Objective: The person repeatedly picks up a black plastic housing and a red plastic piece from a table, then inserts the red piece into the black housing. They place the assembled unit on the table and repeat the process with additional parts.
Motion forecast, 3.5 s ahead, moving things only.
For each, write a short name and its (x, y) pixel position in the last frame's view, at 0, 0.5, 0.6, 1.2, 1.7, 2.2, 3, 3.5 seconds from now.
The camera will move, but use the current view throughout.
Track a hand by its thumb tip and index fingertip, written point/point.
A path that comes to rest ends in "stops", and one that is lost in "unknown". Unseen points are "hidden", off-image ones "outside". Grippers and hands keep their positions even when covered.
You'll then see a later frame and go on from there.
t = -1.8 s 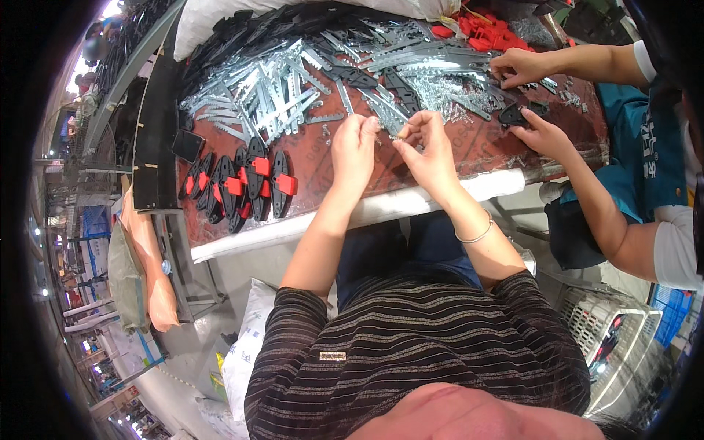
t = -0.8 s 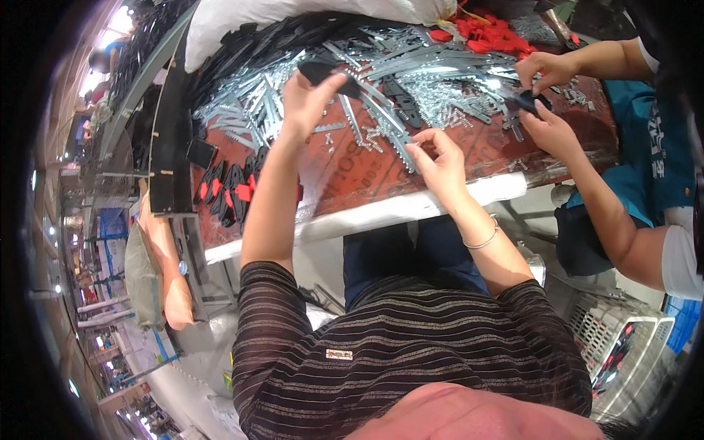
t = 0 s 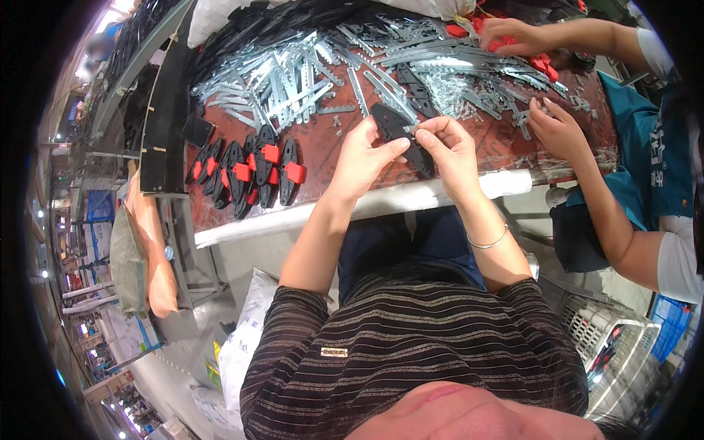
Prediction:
black oval plastic housing: (401, 140) (409, 142) (408, 144) (382, 147) (381, 146) (373, 142) stops
small metal spring: (410, 130) (415, 136) (414, 138) (389, 147) (387, 155) (385, 151) (382, 146) (380, 146)
left hand: (406, 142)/(403, 129) (413, 144)/(407, 117) (412, 145)/(407, 119) (384, 143)/(382, 121) (383, 143)/(387, 120) (374, 132)/(378, 115) stops
right hand: (419, 132)/(420, 129) (420, 142)/(420, 139) (419, 143)/(420, 141) (389, 253)/(387, 238) (402, 318)/(419, 298) (406, 155)/(412, 131) (462, 37)/(466, 29) (456, 32)/(459, 27)

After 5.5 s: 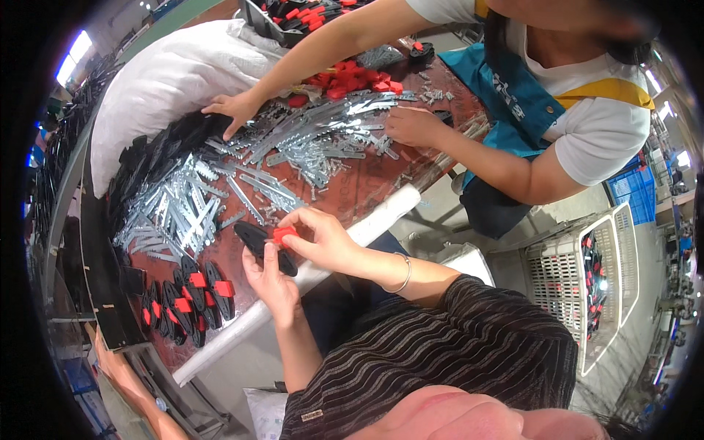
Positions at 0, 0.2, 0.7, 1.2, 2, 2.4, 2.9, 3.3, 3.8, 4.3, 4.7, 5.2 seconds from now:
black oval plastic housing: (265, 249) (269, 248) (295, 240) (296, 243) (177, 299) (183, 309) stops
red plastic piece: (285, 235) (284, 241) (313, 241) (314, 246) (182, 294) (188, 302) stops
small metal spring: hidden hidden hidden hidden hidden hidden (304, 190) (302, 192) (304, 187) (310, 178) (307, 178) (318, 170)
left hand: (271, 244)/(257, 235) (269, 245)/(257, 234) (318, 244)/(292, 222) (310, 245)/(279, 222) (184, 292)/(159, 288) (226, 253)/(210, 241) (263, 209)/(260, 203) (298, 198)/(294, 187) (301, 191)/(296, 190) (304, 185)/(302, 180) (303, 184)/(297, 184) (299, 132)/(292, 126)
right hand: (287, 236)/(286, 224) (287, 242)/(286, 232) (284, 205)/(265, 208) (282, 207)/(271, 217) (296, 211)/(298, 205) (288, 214)/(291, 208) (309, 191)/(312, 187) (311, 195)/(308, 188) (310, 189)/(310, 185) (314, 181)/(313, 177) (314, 181)/(313, 176) (317, 174)/(319, 164)

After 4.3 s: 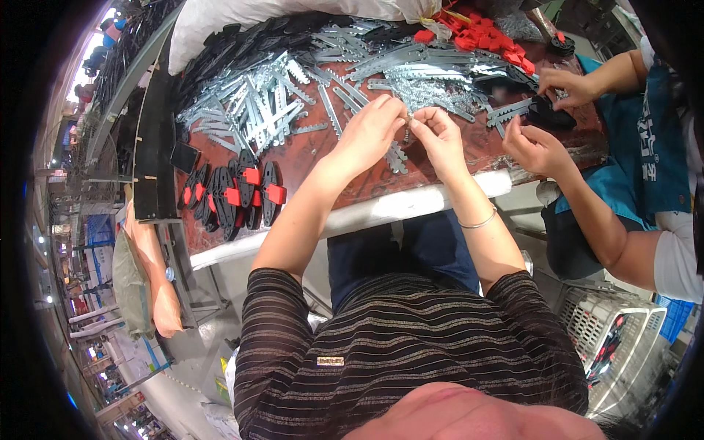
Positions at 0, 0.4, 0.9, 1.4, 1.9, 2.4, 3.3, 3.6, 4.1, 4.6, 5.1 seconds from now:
black oval plastic housing: hidden hidden hidden (397, 32) (362, 108) (369, 139) (380, 154) (360, 146) (326, 132) (328, 133) (321, 126)
small metal spring: (409, 117) (406, 116) (421, 112) (411, 112) (418, 114) (381, 139) (400, 151) hidden hidden hidden (329, 117)
left hand: (401, 121)/(401, 116) (400, 120)/(394, 118) (413, 65)/(408, 57) (395, 40)/(388, 23) (362, 107)/(367, 92) (369, 148)/(372, 124) (354, 145)/(369, 133) (350, 138)/(357, 128) (319, 125)/(323, 116) (320, 126)/(324, 115) (316, 119)/(316, 112)
right hand: (412, 121)/(413, 117) (412, 121)/(413, 116) (419, 116)/(425, 106) (415, 119)/(418, 109) (415, 117)/(420, 111) (388, 143)/(392, 138) (403, 154)/(399, 143) (387, 201)/(374, 191) (529, 306)/(449, 288) (551, 311)/(461, 291) (388, 154)/(354, 142)

